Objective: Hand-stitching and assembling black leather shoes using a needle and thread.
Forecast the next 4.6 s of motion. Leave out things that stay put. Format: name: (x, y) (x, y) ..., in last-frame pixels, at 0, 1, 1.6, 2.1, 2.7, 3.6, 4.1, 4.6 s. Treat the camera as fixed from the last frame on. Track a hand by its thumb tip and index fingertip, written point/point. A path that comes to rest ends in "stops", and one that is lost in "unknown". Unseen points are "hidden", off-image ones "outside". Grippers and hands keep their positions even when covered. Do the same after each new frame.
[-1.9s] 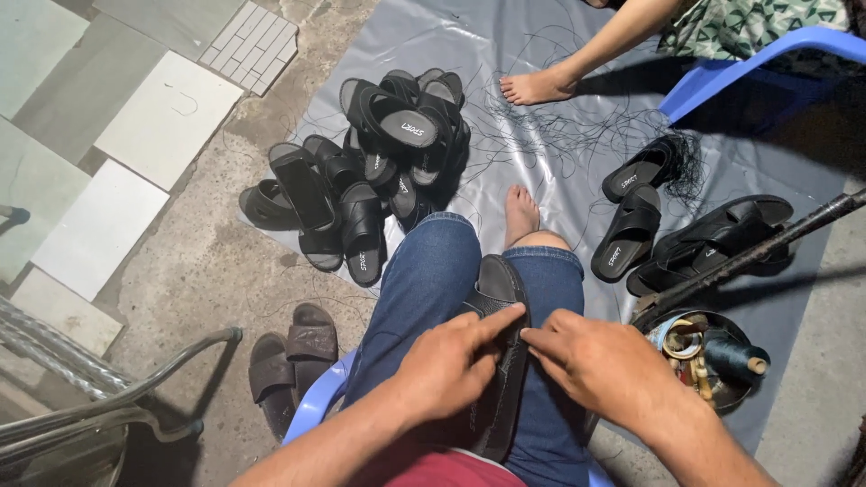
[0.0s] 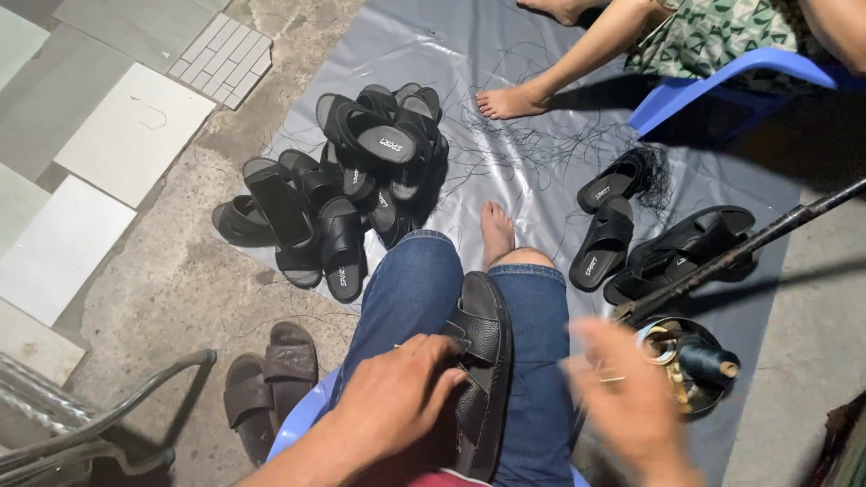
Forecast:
stitching awl with brass collar: (625, 379) (551, 374) (526, 361) (505, 350) (505, 349) (502, 347) hidden hidden
left hand: (461, 376)/(451, 358) (464, 376)/(466, 361) (390, 323)/(383, 310) (485, 330)/(479, 325) (494, 319)/(474, 332) (504, 327)/(489, 328) (427, 379)/(445, 360) (434, 395)/(449, 354)
right hand: (595, 366)/(596, 325) (511, 367)/(508, 364) (548, 374)/(526, 337) (539, 371)/(502, 348) (537, 371)/(504, 347) (506, 353)/(520, 351) (515, 366)/(505, 349) (510, 365)/(502, 352)

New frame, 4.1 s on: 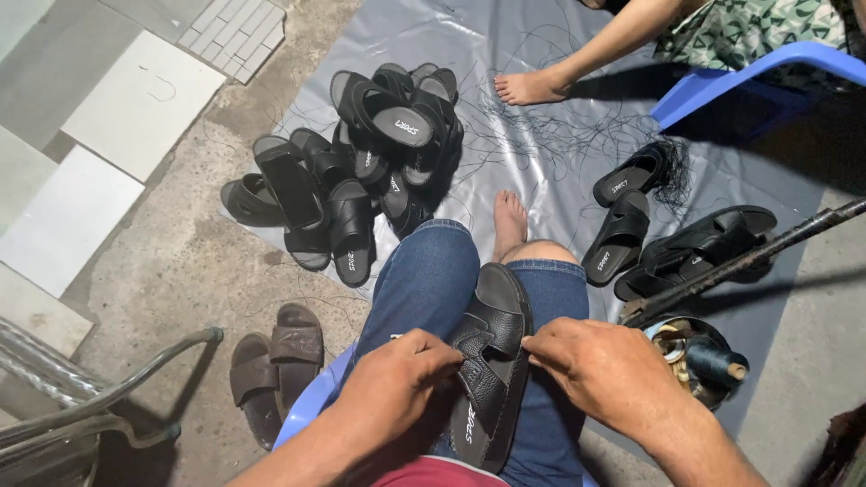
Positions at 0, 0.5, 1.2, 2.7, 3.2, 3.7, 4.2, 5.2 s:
black leather slide sandal: (490, 365) (492, 371) (489, 375) (498, 378) (502, 379) stops
left hand: (443, 373)/(462, 355) (449, 389)/(467, 348) (431, 390)/(438, 365) (482, 376)/(490, 357) (491, 375)/(487, 350) (485, 385)/(475, 379) (494, 375)/(474, 356) (530, 395)/(531, 337)
right hand: (534, 364)/(523, 346) (529, 363)/(520, 349) (531, 365)/(523, 349) (540, 360)/(532, 354) (536, 353)/(537, 349) (525, 361)/(530, 349) (526, 357)/(533, 349) (616, 391)/(565, 341)

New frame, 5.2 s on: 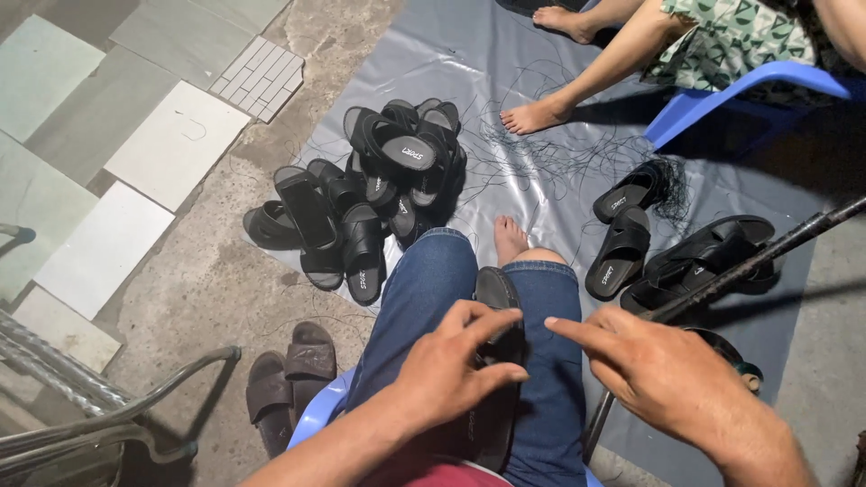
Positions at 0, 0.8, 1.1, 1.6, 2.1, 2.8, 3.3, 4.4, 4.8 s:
black leather slide sandal: (498, 360) (493, 359) (493, 361) (486, 343) (482, 367) (483, 359) (492, 343) (493, 358) (489, 355)
stitching awl with brass collar: hidden hidden (694, 352) (554, 343) (558, 355) (543, 342) (533, 333) hidden hidden
black stitching thread: hidden hidden hidden (505, 327) (467, 345) hidden hidden hidden hidden
left hand: (518, 369)/(518, 318) (494, 373)/(499, 365) (478, 371)/(480, 346) (433, 402)/(454, 419) (455, 377)/(464, 360) (378, 311)/(359, 291) (507, 359)/(503, 292) stops
right hand: (599, 366)/(550, 322) (651, 327)/(644, 339) (654, 336)/(662, 291) (524, 339)/(519, 333) (521, 347)/(519, 340) (578, 362)/(556, 325) (552, 341)/(521, 329) (543, 362)/(523, 331) (544, 345)/(521, 328)

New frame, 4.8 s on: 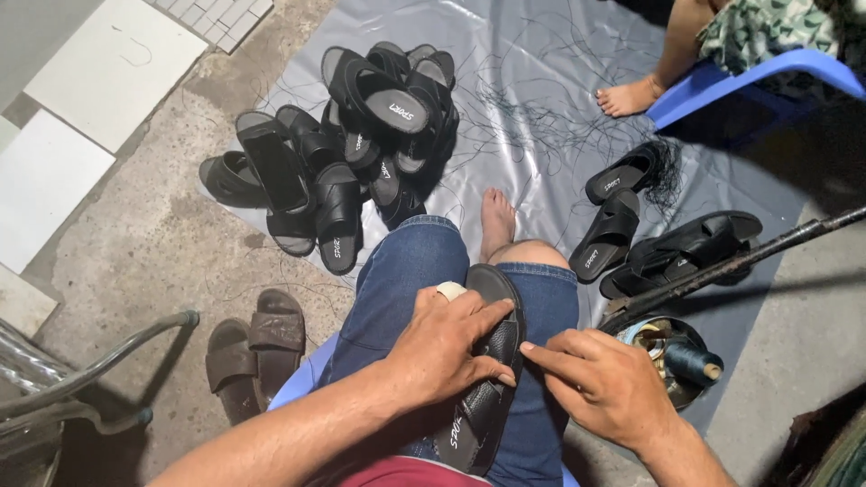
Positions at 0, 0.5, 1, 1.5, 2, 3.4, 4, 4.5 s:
left hand: (512, 385)/(510, 303) (512, 380)/(509, 301) (441, 389)/(442, 354) (469, 428)/(474, 429) (477, 385)/(466, 360) (469, 374)/(449, 369) (470, 378)/(458, 374) (481, 381)/(470, 380)
right hand: (548, 367)/(525, 348) (528, 360)/(522, 346) (530, 367)/(523, 352) (530, 367)/(523, 352) (532, 362)/(529, 352) (496, 345)/(510, 344) (510, 351)/(516, 343) (512, 369)/(523, 344)

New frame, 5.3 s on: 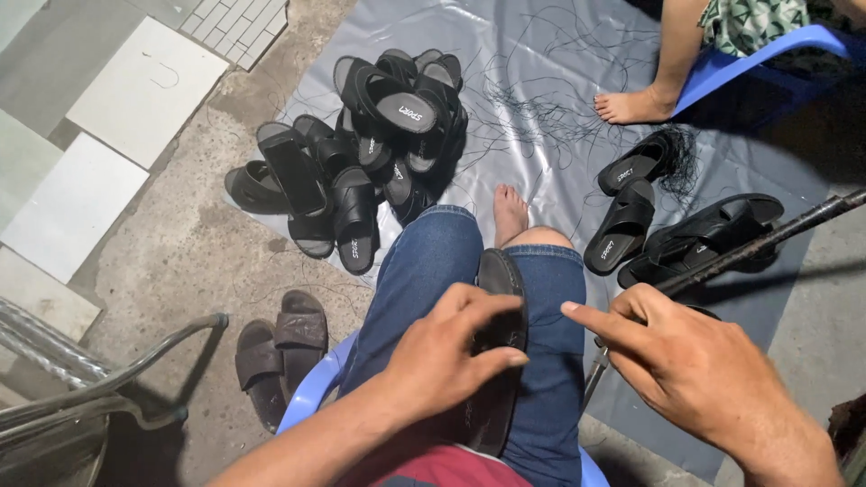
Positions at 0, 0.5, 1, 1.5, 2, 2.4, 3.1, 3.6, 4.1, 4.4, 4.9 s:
black leather slide sandal: (498, 346) (502, 362) (497, 361) (489, 358) (492, 358) (486, 359) (488, 347) (447, 386) outside outside outside
stitching awl with brass collar: hidden (579, 367) (838, 374) (572, 347) (570, 347) (567, 355) (525, 422) (588, 483) outside outside hidden
black stitching thread: hidden (521, 349) (497, 337) (474, 325) (473, 334) (465, 330) (502, 299) (549, 259) stops
left hand: (518, 359)/(518, 307) (506, 352)/(514, 345) (487, 369)/(499, 360) (448, 377)/(446, 375) (472, 377)/(459, 349) (454, 360)/(466, 354) (346, 346)/(343, 350) outside/(344, 319) outside outside outside
right hand: (613, 358)/(566, 309) (538, 360)/(540, 370) (853, 339)/(852, 341) (544, 341)/(540, 330) (538, 336)/(531, 333) (530, 342)/(525, 336) (487, 422)/(537, 358) outside/(513, 340) outside/(423, 390) outside outside

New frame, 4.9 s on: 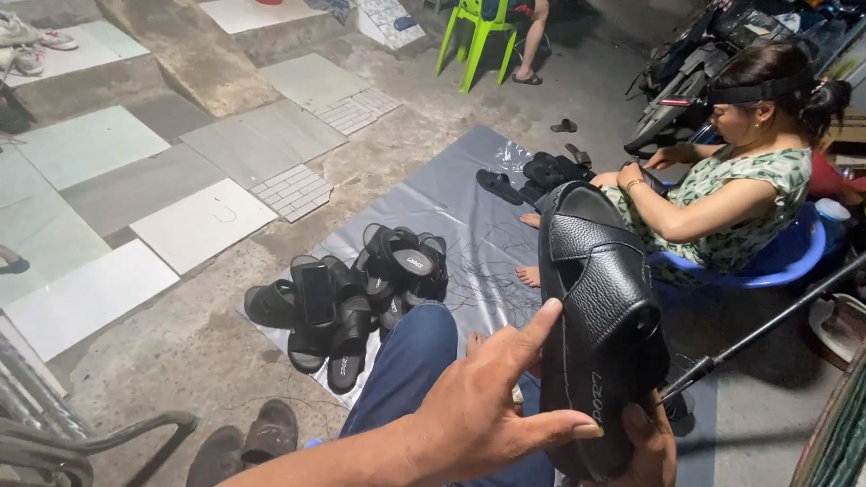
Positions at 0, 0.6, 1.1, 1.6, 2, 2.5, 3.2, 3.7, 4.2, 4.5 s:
black leather slide sandal: (601, 327) (568, 342) (469, 410) (488, 379) (484, 367) stops
stitching awl with brass collar: hidden hidden (485, 473) (531, 450) (510, 365) (503, 367) (499, 369) hidden hidden hidden
left hand: (580, 429)/(552, 297) (509, 408)/(514, 323) (428, 414)/(425, 375) (497, 392)/(497, 336) (493, 374)/(495, 330) (485, 366)/(489, 338) (494, 361)/(491, 339) (494, 363)/(492, 338) (444, 385)/(453, 370) (445, 387)/(450, 369)
right hand: (569, 418)/(630, 412) (585, 397)/(567, 370) (445, 475)/(493, 443) (506, 439)/(506, 424) (529, 382)/(508, 365) (525, 381)/(500, 366) (513, 387)/(502, 366) (499, 373)/(507, 366) (520, 377)/(500, 367) (513, 369)/(504, 367)

